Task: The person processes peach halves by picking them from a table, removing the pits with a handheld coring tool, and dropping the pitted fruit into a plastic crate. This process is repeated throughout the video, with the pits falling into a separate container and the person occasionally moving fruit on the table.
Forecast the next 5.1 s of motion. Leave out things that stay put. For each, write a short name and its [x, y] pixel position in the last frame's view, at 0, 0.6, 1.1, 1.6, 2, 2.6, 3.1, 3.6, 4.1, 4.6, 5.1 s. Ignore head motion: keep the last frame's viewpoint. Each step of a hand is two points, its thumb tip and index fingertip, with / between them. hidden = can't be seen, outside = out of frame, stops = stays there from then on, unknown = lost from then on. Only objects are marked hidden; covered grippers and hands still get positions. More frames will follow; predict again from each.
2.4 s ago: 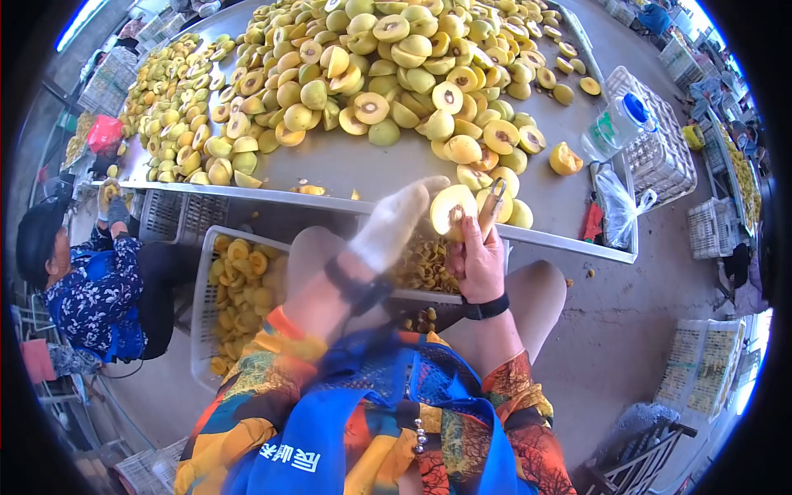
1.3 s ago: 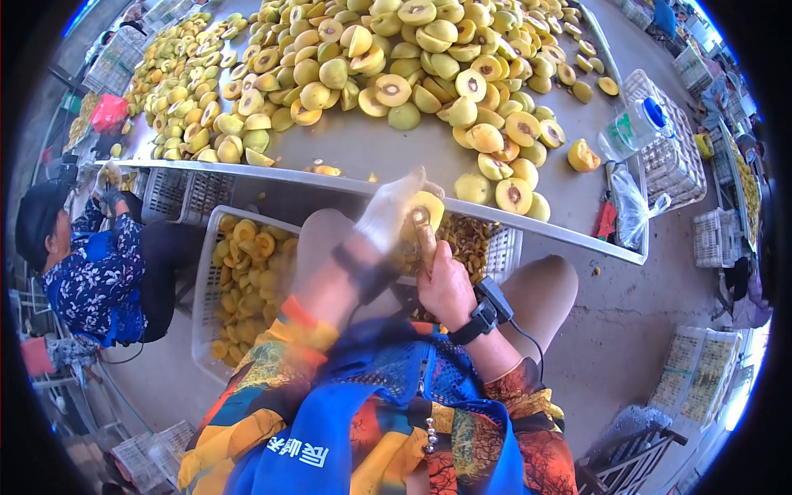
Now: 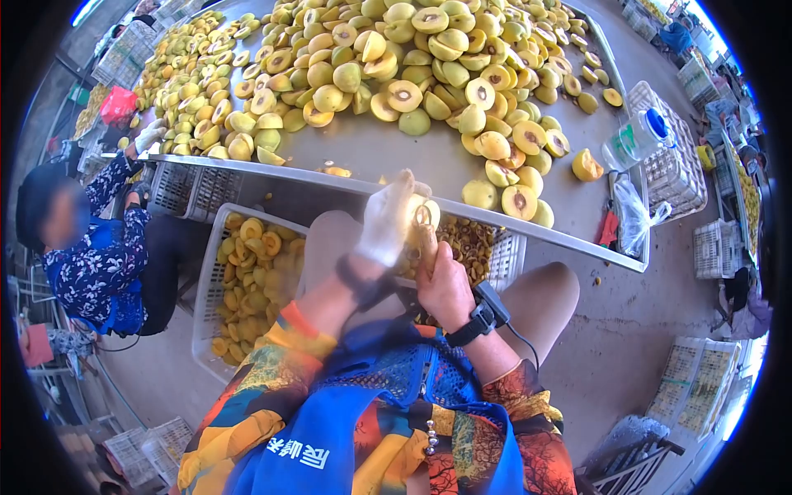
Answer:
wooden-handled coring tool: [427, 243] [422, 244] [418, 255] [420, 254] [413, 256] [411, 250] [435, 250] [453, 262] [427, 236] [429, 240] [417, 250]
yellow peach half: [423, 215] [425, 216] [424, 226] [428, 223] [424, 224] [336, 211] hidden hidden hidden hidden hidden
yellow peach half: [480, 194] [480, 194] [480, 194] [480, 194] [480, 194] [480, 194] [480, 194] [491, 180] [396, 201] [421, 209] [408, 226]
left hand: [406, 173]/[425, 193] [429, 185]/[430, 193] [429, 187]/[434, 204] [429, 188]/[432, 203] [428, 193]/[428, 205] [319, 184]/[342, 195] [444, 194]/[438, 183] [484, 182]/[480, 176] [378, 166]/[402, 179] [404, 187]/[421, 186] [408, 191]/[428, 213]
right hand: [421, 262]/[433, 260] [406, 267]/[409, 263] [408, 272]/[408, 266] [402, 283]/[405, 273] [401, 284]/[397, 272] [400, 271]/[404, 265] [422, 263]/[424, 266] [435, 279]/[440, 270] [416, 255]/[431, 240] [417, 261]/[432, 255] [412, 274]/[425, 265]

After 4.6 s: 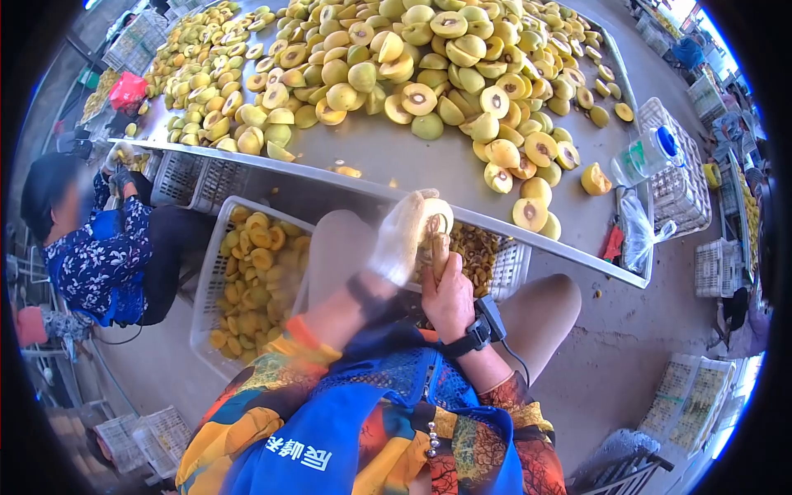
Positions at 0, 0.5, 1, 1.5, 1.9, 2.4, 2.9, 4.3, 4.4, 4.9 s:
wooden-handled coring tool: [439, 250] [427, 260] [464, 227] [433, 241] [429, 255] [426, 254] [430, 260] [481, 253] [498, 260] [510, 222]
yellow peach half: [433, 219] [420, 235] [436, 233] [414, 222] [418, 230] [428, 224] [441, 236] hidden hidden hidden
yellow peach half: [497, 178] [497, 178] [497, 178] [497, 178] [497, 178] [497, 178] [497, 178] [510, 181] [511, 187] [493, 226]
left hand: [418, 197]/[434, 196] [422, 201]/[440, 223] [424, 199]/[442, 204] [387, 185]/[416, 193] [404, 182]/[430, 210] [430, 201]/[436, 205] [445, 205]/[452, 216] [502, 175]/[485, 144] [512, 180]/[490, 142] [479, 201]/[478, 181]
right hand: [427, 270]/[441, 265] [420, 283]/[434, 274] [440, 235]/[457, 226] [417, 259]/[435, 243] [426, 278]/[434, 267] [407, 278]/[413, 271] [410, 294]/[410, 281] [464, 269]/[472, 262] [479, 272]/[486, 264] [488, 230]/[491, 220]

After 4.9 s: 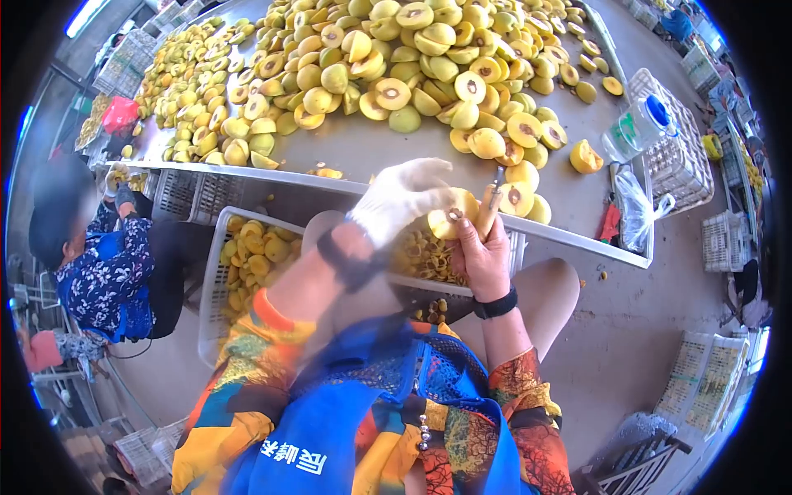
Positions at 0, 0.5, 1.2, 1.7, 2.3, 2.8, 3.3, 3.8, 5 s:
wooden-handled coring tool: [489, 209] [433, 232] [420, 244] [426, 237] [421, 237] [420, 245] [412, 250] [445, 240] [460, 215]
yellow peach half: [453, 214] [411, 211] [407, 215] [426, 203] [416, 207] [428, 215] [370, 182] hidden hidden
yellow peach half: [516, 198] [516, 198] [516, 198] [516, 198] [516, 198] [516, 198] [516, 198] [516, 198] [432, 227]
left hand: [447, 190]/[448, 169] [385, 170]/[418, 184] [426, 167]/[426, 204] [398, 166]/[429, 182] [412, 174]/[421, 183] [425, 178]/[437, 195] [355, 154]/[378, 168] [336, 182]/[328, 170] [424, 191]/[438, 202]
right hand: [465, 218]/[469, 208] [419, 253]/[432, 244] [416, 270]/[423, 261] [412, 258]/[420, 248] [403, 258]/[406, 252] [402, 274]/[401, 262] [398, 286]/[392, 275] [431, 256]/[443, 247] [438, 228]/[452, 215]

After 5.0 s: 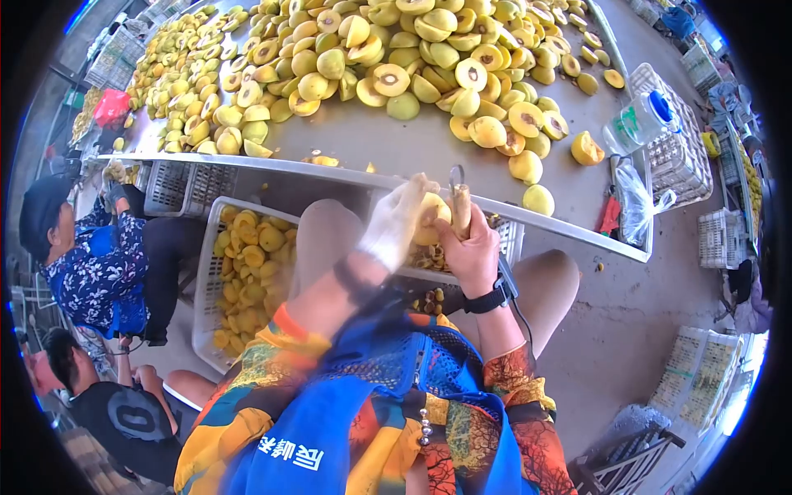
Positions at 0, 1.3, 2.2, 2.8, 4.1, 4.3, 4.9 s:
wooden-handled coring tool: [460, 205] [428, 242] [411, 248] [411, 255] [510, 246] [499, 210] [441, 213]
yellow peach half: [488, 131] [488, 131] [488, 131] [488, 131] [486, 148] [461, 195] [412, 215]
left hand: [423, 180]/[437, 192] [420, 186]/[426, 183] [419, 189]/[425, 194] [424, 196]/[425, 198] [493, 144]/[491, 129] [470, 179]/[470, 169] [411, 175]/[415, 179]
right hand: [437, 219]/[452, 206] [415, 264]/[429, 255] [393, 269]/[398, 264] [395, 283]/[395, 271] [487, 253]/[498, 240] [480, 222]/[495, 199] [421, 224]/[422, 220]

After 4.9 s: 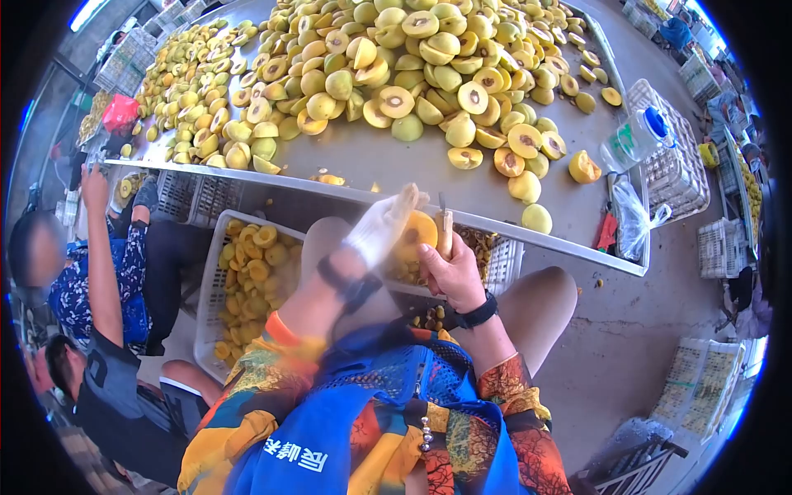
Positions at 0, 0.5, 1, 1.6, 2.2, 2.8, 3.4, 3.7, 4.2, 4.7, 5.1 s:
wooden-handled coring tool: [444, 231] [423, 247] [408, 261] [403, 254] [433, 250] [492, 213] [430, 244] [418, 251] [409, 258] [424, 262] [476, 267]
yellow peach half: [416, 233] [393, 223] [406, 232] [410, 230] hidden hidden hidden hidden hidden hidden hidden
yellow peach half: [459, 131] [459, 131] [459, 131] [459, 131] [459, 131] [458, 211] [415, 214] [418, 219] [417, 228] hidden hidden
yellow peach half: [464, 157] [464, 157] [464, 157] [464, 157] [464, 157] [464, 157] [464, 157] [464, 157] [464, 157] [464, 157] [484, 164]
left hand: [416, 195]/[419, 199] [369, 186]/[391, 194] [407, 202]/[412, 206] [398, 191]/[410, 203] [421, 154]/[414, 148] [455, 222]/[459, 177] [400, 182]/[414, 186] [406, 184]/[423, 197] [404, 182]/[425, 207] [315, 192]/[304, 186] [492, 177]/[486, 164]
right hand: [424, 241]/[426, 237] [403, 262]/[423, 252] [399, 282]/[412, 276] [395, 278]/[386, 274] [420, 265]/[428, 259] [471, 217]/[469, 212] [415, 260]/[433, 253] [411, 274]/[423, 269] [398, 289]/[395, 279] [419, 278]/[432, 276] [462, 279]/[469, 273]

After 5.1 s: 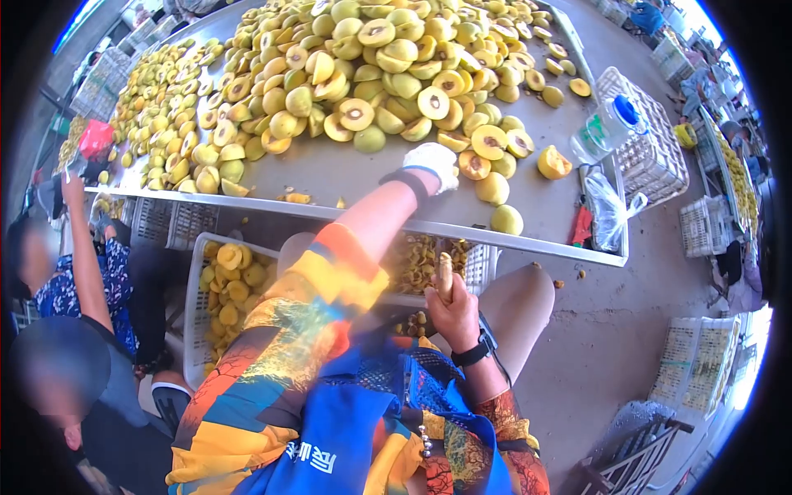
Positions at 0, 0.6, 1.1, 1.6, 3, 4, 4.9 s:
wooden-handled coring tool: [444, 275] [438, 244] [391, 279] [389, 271] [390, 278] [383, 282] [458, 271]
yellow peach half: [445, 171] [404, 252] [362, 275] [369, 246] [379, 252] [382, 262] hidden
left hand: [456, 182]/[449, 169] [399, 241]/[405, 209] [342, 226]/[365, 225] [366, 225]/[378, 220] [384, 208]/[396, 228] [393, 219]/[405, 236] [478, 174]/[475, 169]
right hand: [431, 288]/[438, 282] [414, 253]/[409, 253] [381, 302]/[395, 288] [380, 291]/[394, 285] [389, 300]/[397, 292] [370, 310]/[370, 302] [441, 285]/[444, 271]

